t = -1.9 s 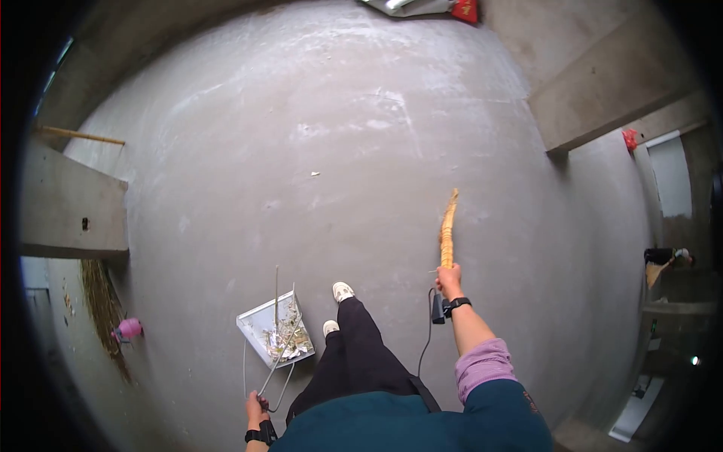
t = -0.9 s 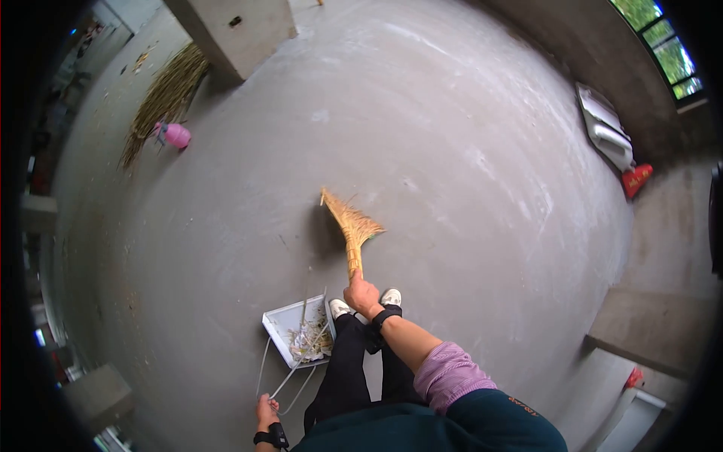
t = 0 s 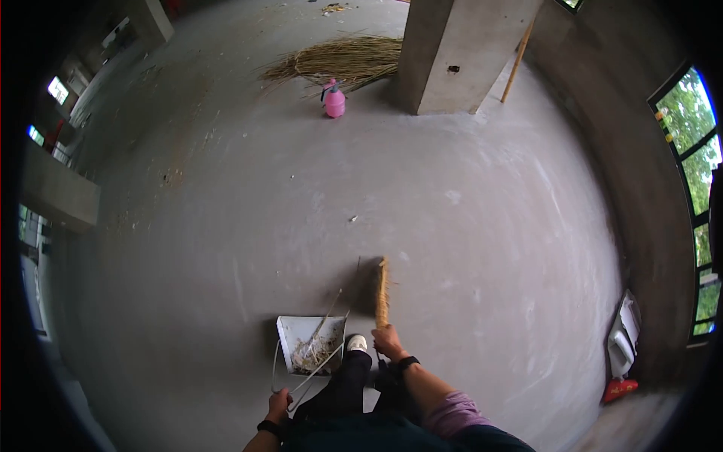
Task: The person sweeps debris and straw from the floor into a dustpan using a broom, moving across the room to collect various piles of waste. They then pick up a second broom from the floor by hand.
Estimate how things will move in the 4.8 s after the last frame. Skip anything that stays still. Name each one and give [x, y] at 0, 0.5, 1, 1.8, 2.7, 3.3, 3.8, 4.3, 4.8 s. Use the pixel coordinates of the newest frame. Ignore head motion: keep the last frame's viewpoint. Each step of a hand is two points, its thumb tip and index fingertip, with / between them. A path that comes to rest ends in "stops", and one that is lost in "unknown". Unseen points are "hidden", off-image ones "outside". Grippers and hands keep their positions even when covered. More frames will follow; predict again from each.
short straw broom: [383, 296] [409, 247] [380, 215] [363, 147] hidden hidden [282, 87] [240, 126] [251, 139]
metal dustpan with wire handle: [311, 344] [303, 331] [303, 316] [265, 275] hidden hidden [301, 213] [305, 236] [310, 245]
left hand: [286, 389]/[289, 399] [285, 372]/[292, 382] [276, 374]/[282, 380] [243, 335]/[247, 340] unknown
right hand: [374, 334]/[376, 335] [424, 286]/[425, 287] [377, 248]/[380, 251] [361, 169]/[365, 173] unknown

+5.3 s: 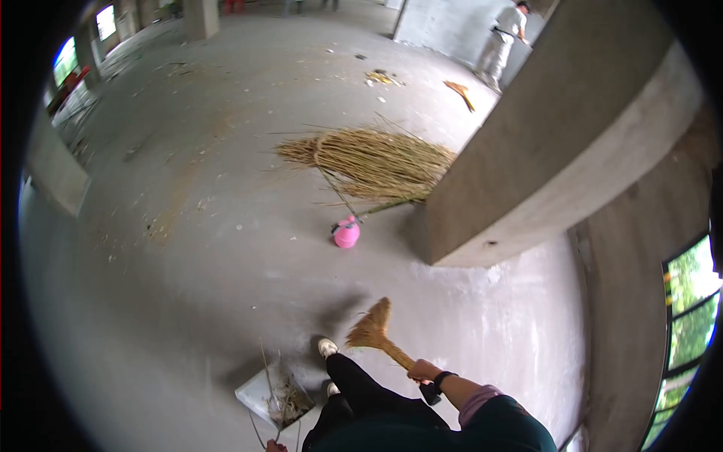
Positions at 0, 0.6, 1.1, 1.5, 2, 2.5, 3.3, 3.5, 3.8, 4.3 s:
short straw broom: [381, 339] [511, 432] [566, 411] [579, 358] [592, 312] [587, 249] [593, 268] [598, 248] [597, 219] [598, 214]
metal dustpan with wire handle: [275, 395] [340, 384] [519, 346] [557, 284] [569, 252] [571, 228] [588, 236] [594, 233] [591, 219] [578, 210]
left hand: [274, 433]/[276, 436] [300, 404]/[299, 413] [518, 343]/[519, 349] [556, 274]/[557, 278] [567, 239]/[566, 240] [572, 223]/[571, 224] [592, 235]/[591, 237] [600, 235]/[600, 237] [598, 226]/[598, 228] [583, 214]/[584, 217]
right hand: [410, 375]/[414, 378] [491, 448]/[490, 449] [566, 414]/[566, 414] [586, 366]/[586, 367] [596, 319]/[596, 321] [592, 258]/[590, 261] [593, 272]/[593, 273] [601, 256]/[602, 258] [605, 236]/[605, 237] [599, 219]/[600, 220]

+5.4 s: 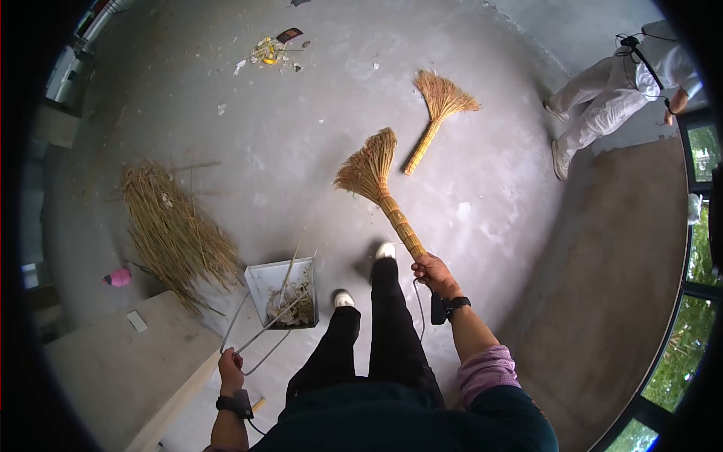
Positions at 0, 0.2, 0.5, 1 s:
short straw broom: [383, 197] [388, 140] [416, 80] [434, 107]
metal dustpan with wire handle: [282, 293] [278, 241] [289, 178] [317, 166]
left hand: [229, 349]/[234, 358] [227, 307]/[230, 316] [229, 240]/[230, 249] [246, 195]/[248, 199]
right hand: [414, 257]/[414, 258] [418, 194]/[417, 197] [432, 127]/[428, 132] [418, 140]/[414, 146]

